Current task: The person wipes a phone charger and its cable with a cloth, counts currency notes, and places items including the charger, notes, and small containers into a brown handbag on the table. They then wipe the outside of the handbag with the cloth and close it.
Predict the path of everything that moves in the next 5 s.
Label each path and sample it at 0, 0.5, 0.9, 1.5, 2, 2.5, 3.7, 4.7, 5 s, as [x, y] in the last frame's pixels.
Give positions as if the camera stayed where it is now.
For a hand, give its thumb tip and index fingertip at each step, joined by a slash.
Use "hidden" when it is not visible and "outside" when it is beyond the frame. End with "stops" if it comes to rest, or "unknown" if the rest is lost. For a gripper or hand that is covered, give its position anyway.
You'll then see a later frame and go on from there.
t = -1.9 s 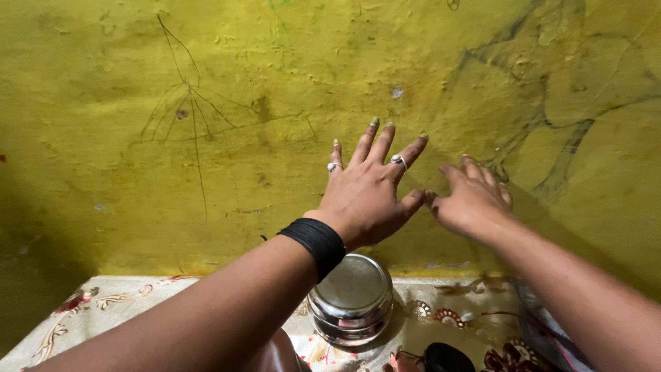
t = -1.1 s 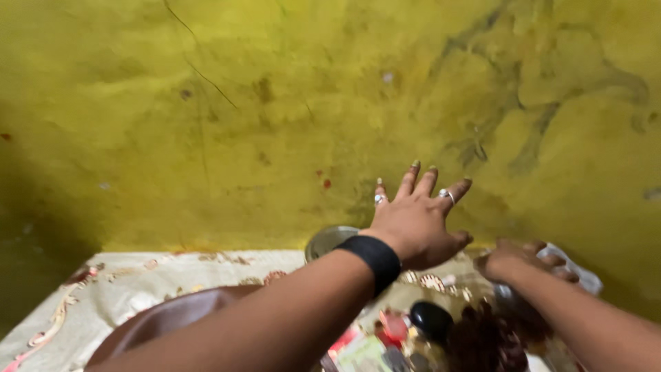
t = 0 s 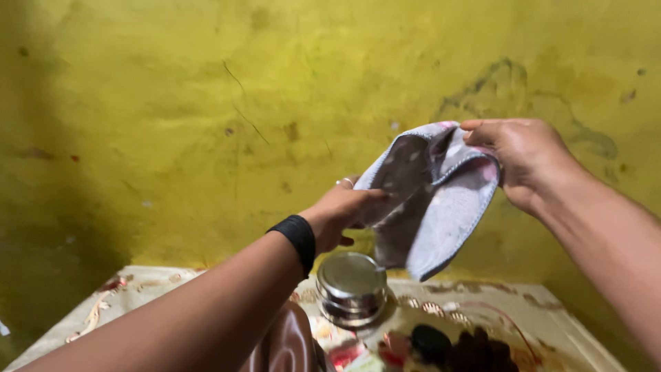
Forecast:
grey floral cloth: [434, 196] [318, 192] [151, 197] [15, 214] [143, 313] [149, 345] [140, 352] outside outside
left hand: [384, 199]/[372, 189] [306, 126]/[305, 126] [286, 120]/[281, 119] [201, 138]/[202, 144] [210, 251]/[225, 250] [199, 276]/[217, 273] [181, 306]/[182, 313] [407, 368]/outside outside
right hand: [470, 134]/[461, 126] [368, 170]/[367, 166] [313, 160]/[324, 151] [299, 168]/[301, 162] [306, 253]/[307, 249] [311, 292]/[321, 271] [286, 326]/[302, 331] outside outside

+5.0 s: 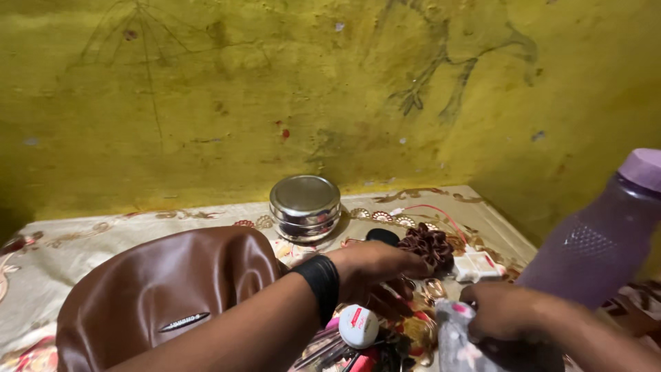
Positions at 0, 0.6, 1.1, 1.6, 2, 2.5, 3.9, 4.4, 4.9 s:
grey floral cloth: [463, 341] hidden hidden hidden hidden hidden hidden hidden [441, 309]
white charger adapter: [475, 267] [445, 267] [402, 115] [230, 37] [183, 21] [186, 50] [265, 24] [320, 100] [351, 182]
short red charging cable: [439, 213] [439, 213] [331, 190] [132, 147] [97, 135] [107, 120] [89, 136] [227, 196] [282, 269]
left hand: [424, 267]/[422, 282] [372, 237]/[369, 251] [324, 121]/[314, 121] [200, 59]/[198, 89] [131, 40]/[132, 72] outside [224, 52]/[195, 66] [295, 79]/[288, 109] [328, 168]/[326, 182]
right hand: [470, 334]/[463, 308] [455, 277]/[446, 255] [402, 105]/[391, 131] [231, 27]/[225, 58] [187, 13]/[198, 44] [171, 23]/[181, 8] [275, 14]/outside [327, 79]/[292, 66] [461, 304]/[447, 281]

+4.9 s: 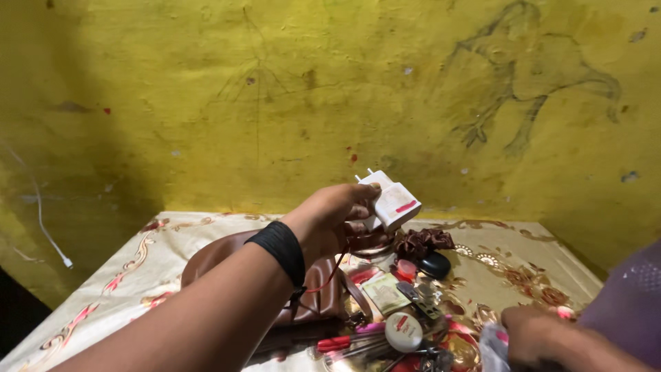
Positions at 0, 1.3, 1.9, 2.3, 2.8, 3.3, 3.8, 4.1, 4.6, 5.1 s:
grey floral cloth: [494, 349] [314, 52] [271, 25] [289, 52] [331, 134] [331, 66] [334, 69] [350, 68] [348, 76] [332, 77]
white charger adapter: [389, 200] [284, 69] [264, 49] [242, 31] [233, 35] [278, 88] [319, 126] [309, 92] [307, 53] [308, 57]
short red charging cable: [335, 269] [246, 174] [310, 113] [301, 98] [289, 78] [360, 136] [361, 167] [394, 169] [346, 167] [344, 171]
left hand: [376, 190]/[375, 201] [279, 46]/[280, 40] [262, 5]/[285, 24] outside/[239, 2] outside/[219, 10] [251, 49]/[278, 57] [312, 72]/[326, 83] [306, 48]/[314, 71] [319, 30]/[291, 35] [302, 40]/[296, 36]
right hand: [516, 348]/[506, 322] [314, 14]/[282, 35] [274, 33]/[258, 52] [278, 53]/[279, 40] [316, 147]/[320, 134] [351, 36]/[337, 56] [336, 65]/[334, 84] [343, 30]/[321, 43] [341, 44]/[325, 64] [324, 23]/[295, 42]

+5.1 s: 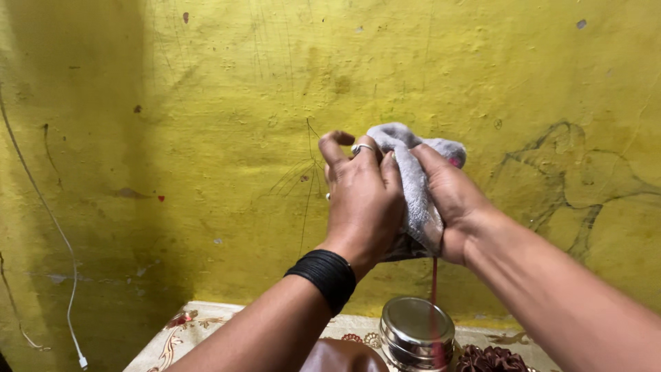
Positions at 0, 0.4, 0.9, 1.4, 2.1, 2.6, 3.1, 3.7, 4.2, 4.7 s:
grey floral cloth: [415, 186] [423, 183] [443, 180] [430, 170] [420, 179] [420, 148] [405, 144] [408, 189] [425, 160] [409, 165]
white charger adapter: [391, 166] [391, 168] [409, 174] [405, 174] [387, 171] [393, 181] [361, 167] [389, 205] [401, 172] [378, 154]
short red charging cable: [434, 289] [449, 294] [439, 288] [448, 290] [421, 304] [404, 280] [380, 301] [378, 289] [376, 278] [381, 273]
left hand: [394, 155]/[380, 146] [403, 165]/[378, 155] [409, 153]/[382, 167] [405, 142]/[383, 177] [377, 162]/[368, 172] [397, 139]/[420, 168] [380, 141]/[387, 166] [403, 146]/[379, 168] [373, 115]/[375, 149] [339, 124]/[363, 161]
right hand: [412, 138]/[377, 151] [410, 144]/[390, 152] [440, 146]/[416, 152] [442, 134]/[414, 149] [414, 139]/[378, 152] [421, 149]/[404, 171] [405, 145]/[389, 171] [412, 147]/[385, 165] [427, 138]/[394, 130] [424, 122]/[390, 133]

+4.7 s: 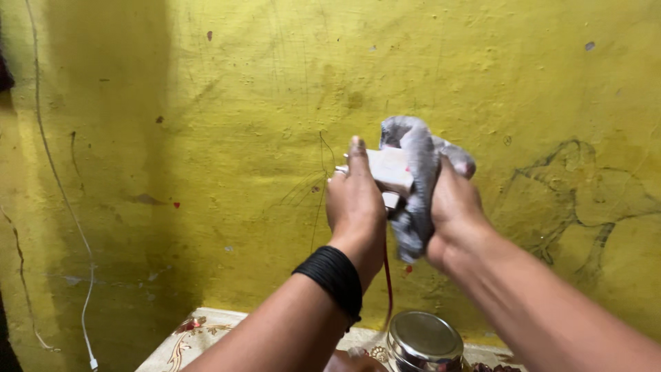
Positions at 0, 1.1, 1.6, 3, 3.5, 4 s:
grey floral cloth: [418, 181] [389, 180] [412, 298] [456, 186] [433, 179] [453, 199]
white charger adapter: [388, 169] [338, 156] [327, 153] [413, 198] [404, 206] [387, 202]
short red charging cable: [389, 284] hidden [346, 239] hidden [382, 301] [387, 302]
left hand: [353, 141]/[374, 176] [313, 148]/[337, 167] [289, 136]/[312, 141] [442, 198]/[390, 207] [375, 158]/[397, 200] [356, 179]/[396, 201]
right hand: [433, 141]/[401, 150] [368, 191]/[356, 201] [410, 292]/[395, 303] [433, 177]/[417, 189] [419, 167]/[399, 181] [448, 147]/[419, 173]

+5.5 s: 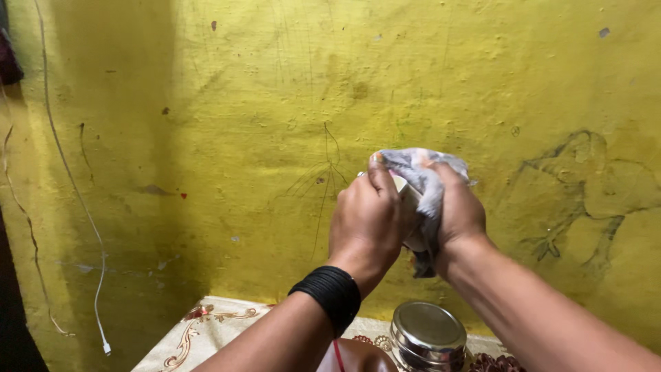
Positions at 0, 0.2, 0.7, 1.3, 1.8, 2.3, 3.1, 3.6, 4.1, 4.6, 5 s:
grey floral cloth: [427, 191] [446, 206] [468, 200] [504, 293] outside outside stops
white charger adapter: [405, 198] [426, 200] [450, 242] [476, 290] [450, 370] [434, 337] [378, 242] [339, 245] [323, 258] [317, 238] [327, 196]
short red charging cable: [339, 355] [355, 363] outside outside outside outside [400, 290] [374, 274] [347, 289] [337, 254] [316, 186]
left hand: [379, 155]/[394, 205] [392, 142]/[404, 193] [462, 175]/[420, 169] [477, 258]/[483, 283] [429, 356]/[433, 364] [421, 334]/[423, 341] [353, 233]/[362, 241] [313, 224]/[339, 237] [306, 245]/[317, 259] [308, 236]/[324, 243] [317, 201]/[332, 205]
right hand: [440, 161]/[409, 167] [441, 169]/[416, 166] [482, 165]/[448, 167] [513, 250]/[489, 254] outside [496, 354]/[478, 359] [417, 252]/[400, 254] [372, 204]/[370, 185] [371, 195]/[374, 195] [326, 192]/[331, 187] [286, 213]/[297, 209]

